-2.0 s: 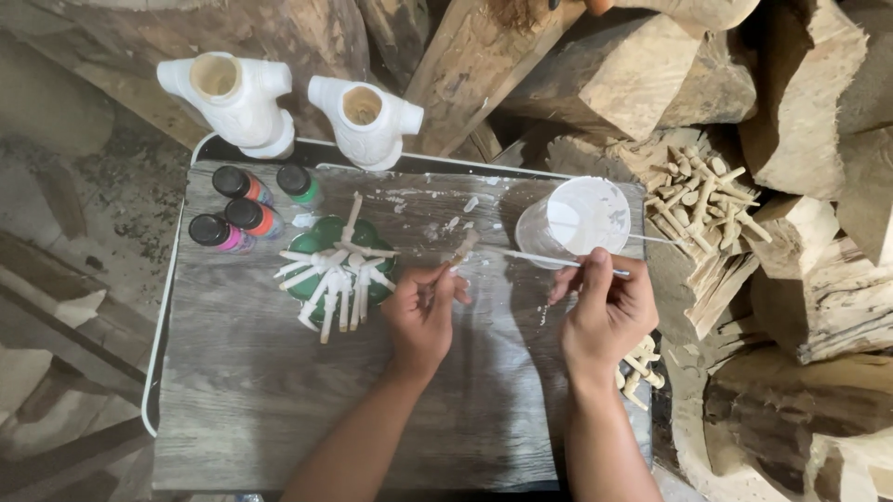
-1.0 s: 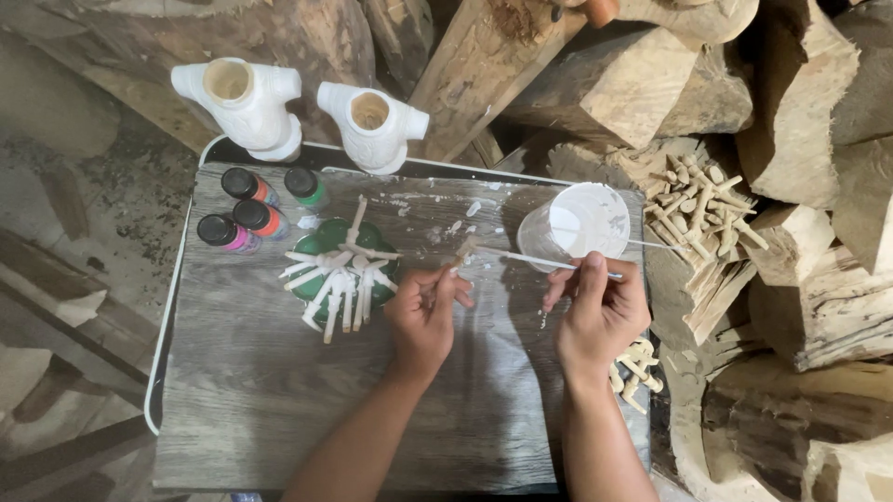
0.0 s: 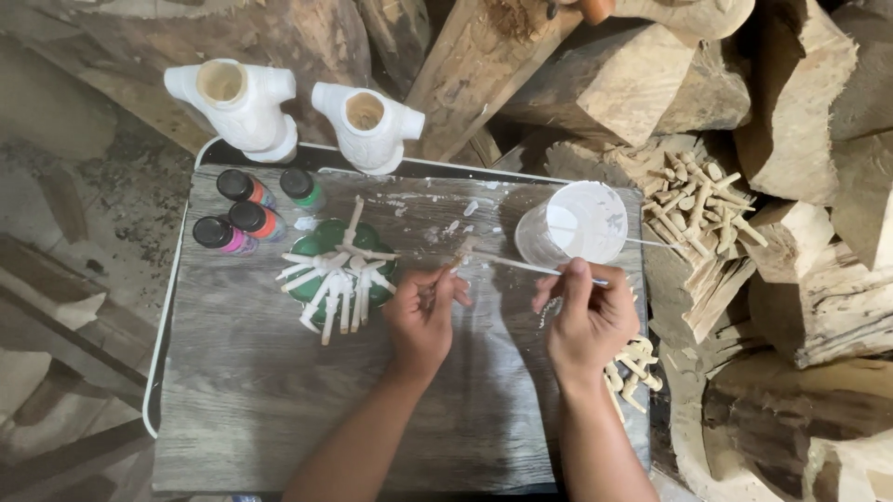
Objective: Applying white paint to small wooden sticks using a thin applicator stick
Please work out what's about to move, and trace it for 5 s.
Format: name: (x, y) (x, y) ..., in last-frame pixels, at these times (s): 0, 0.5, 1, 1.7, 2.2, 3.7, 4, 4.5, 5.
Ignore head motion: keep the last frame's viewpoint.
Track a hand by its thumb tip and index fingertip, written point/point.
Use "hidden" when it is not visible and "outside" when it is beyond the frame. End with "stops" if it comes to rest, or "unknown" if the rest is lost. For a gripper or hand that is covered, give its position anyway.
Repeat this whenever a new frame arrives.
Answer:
thin white paint applicator: (539, 269) (643, 266) (606, 243) (652, 257) (635, 249) (547, 270) stops
right hand: (582, 261)/(566, 275) (715, 300)/(694, 296) (626, 234)/(611, 240) (709, 267)/(676, 265) (672, 242)/(648, 239) (604, 260)/(581, 271) (596, 263)/(572, 275) stops

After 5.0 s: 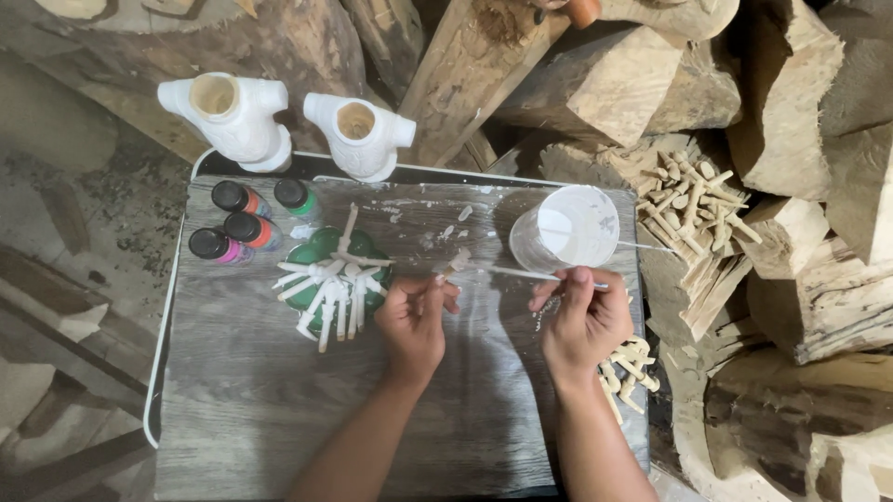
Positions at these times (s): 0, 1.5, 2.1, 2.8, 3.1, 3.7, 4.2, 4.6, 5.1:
thin white paint applicator: (533, 275) (549, 278) (550, 276) (551, 277) (557, 277) (542, 281) (549, 281) (536, 285) (540, 277)
right hand: (589, 269)/(567, 278) (603, 274)/(578, 281) (610, 274)/(583, 281) (609, 277)/(583, 283) (618, 280)/(590, 284) (597, 281)/(574, 285) (607, 279)/(581, 284) (589, 283)/(567, 288) (589, 276)/(566, 282)

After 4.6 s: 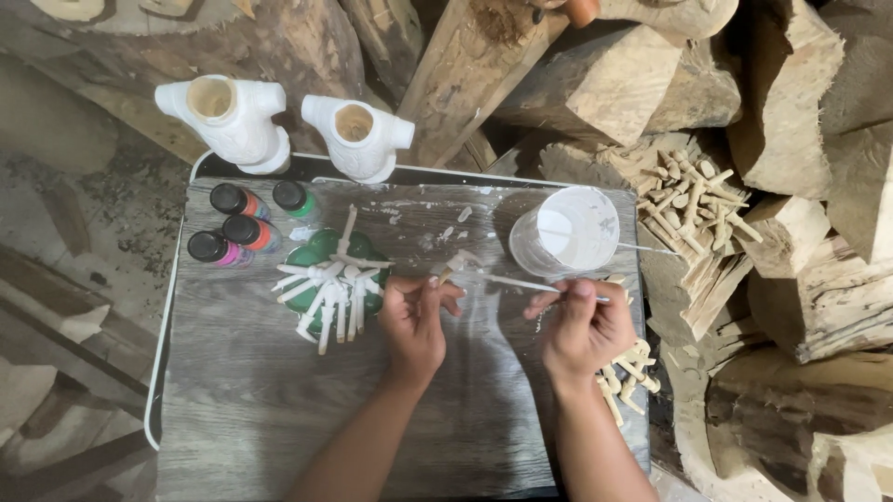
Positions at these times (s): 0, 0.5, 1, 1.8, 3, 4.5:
thin white paint applicator: (536, 286) (539, 278) (537, 275) (533, 280) (532, 272) (543, 269)
right hand: (589, 284)/(566, 289) (588, 277)/(565, 283) (589, 278)/(568, 282) (588, 282)/(564, 286) (586, 274)/(564, 280) (608, 278)/(589, 282)

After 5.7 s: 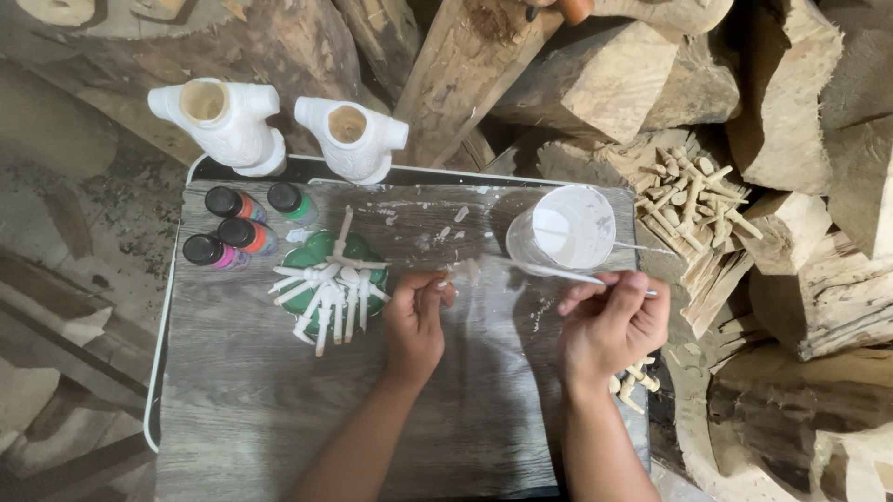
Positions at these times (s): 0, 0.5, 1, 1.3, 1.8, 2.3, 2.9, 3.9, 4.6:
right hand: (648, 281)/(615, 284) (631, 276)/(604, 282) (633, 288)/(605, 296) (655, 279)/(619, 284) (627, 270)/(601, 279) (634, 281)/(601, 288) (638, 259)/(607, 273) (634, 278)/(602, 289) (642, 277)/(611, 288)

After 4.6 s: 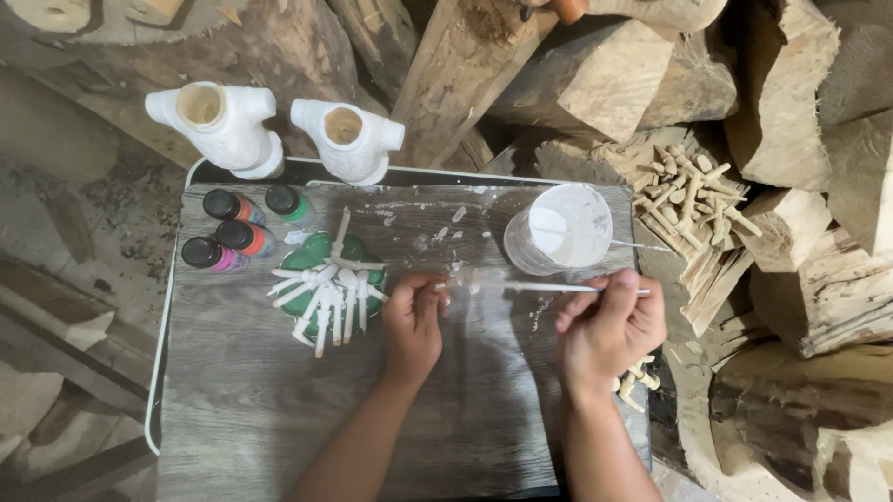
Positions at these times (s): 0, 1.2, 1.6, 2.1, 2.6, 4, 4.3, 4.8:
small bent wooden stick: (459, 280) (466, 260) (468, 256) (468, 255) (468, 256) (473, 267) (471, 267) (467, 278)
thin white paint applicator: (567, 287) (550, 274) (554, 271) (545, 279) (548, 273) (593, 239) (591, 240) (630, 252)
left hand: (436, 282)/(446, 282) (445, 286)/(440, 275) (443, 283)/(441, 274) (450, 283)/(445, 278) (451, 284)/(445, 281) (449, 283)/(441, 272) (451, 281)/(445, 269) (455, 290)/(444, 272)
right hand: (638, 276)/(608, 287) (605, 267)/(580, 277) (611, 269)/(585, 275) (596, 273)/(573, 283) (597, 270)/(574, 277) (605, 230)/(601, 230) (601, 230)/(596, 234) (714, 268)/(670, 265)

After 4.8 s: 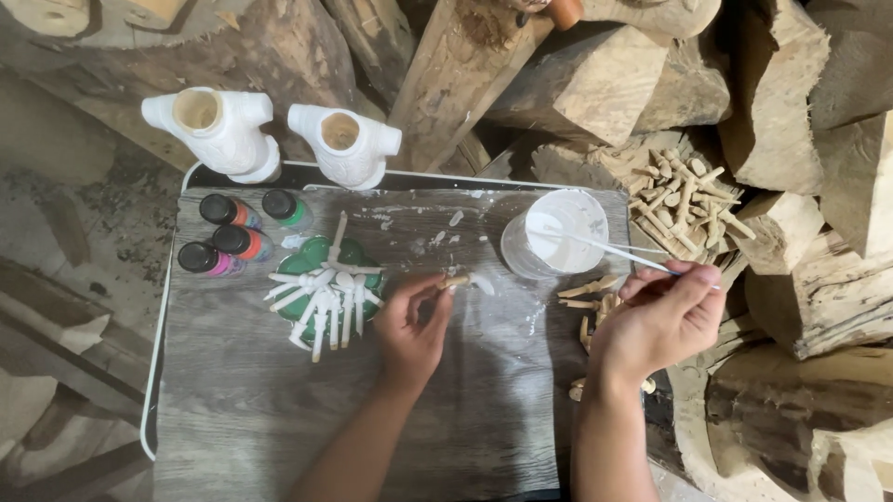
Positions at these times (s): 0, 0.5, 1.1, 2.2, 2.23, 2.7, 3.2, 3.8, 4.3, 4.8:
small bent wooden stick: (466, 280) (443, 274) (444, 271) (448, 263) stops
thin white paint applicator: (628, 255) (534, 282) (517, 281) (509, 292) (507, 291) (505, 294) (501, 294) (514, 292) (510, 293) (504, 291)
left hand: (454, 293)/(443, 275) (441, 290)/(433, 284) (445, 288)/(436, 283) (442, 289)/(430, 292) (441, 288)/(429, 292) (437, 286)/(425, 295) (441, 286)/(434, 282) stops
right hand: (712, 271)/(668, 268) (607, 290)/(575, 290) (558, 281)/(537, 284) (544, 303)/(526, 300) (540, 303)/(524, 300) (529, 304)/(516, 302) (533, 301)/(519, 304) (542, 307)/(528, 303) (544, 308)/(527, 302) (531, 306)/(517, 300)

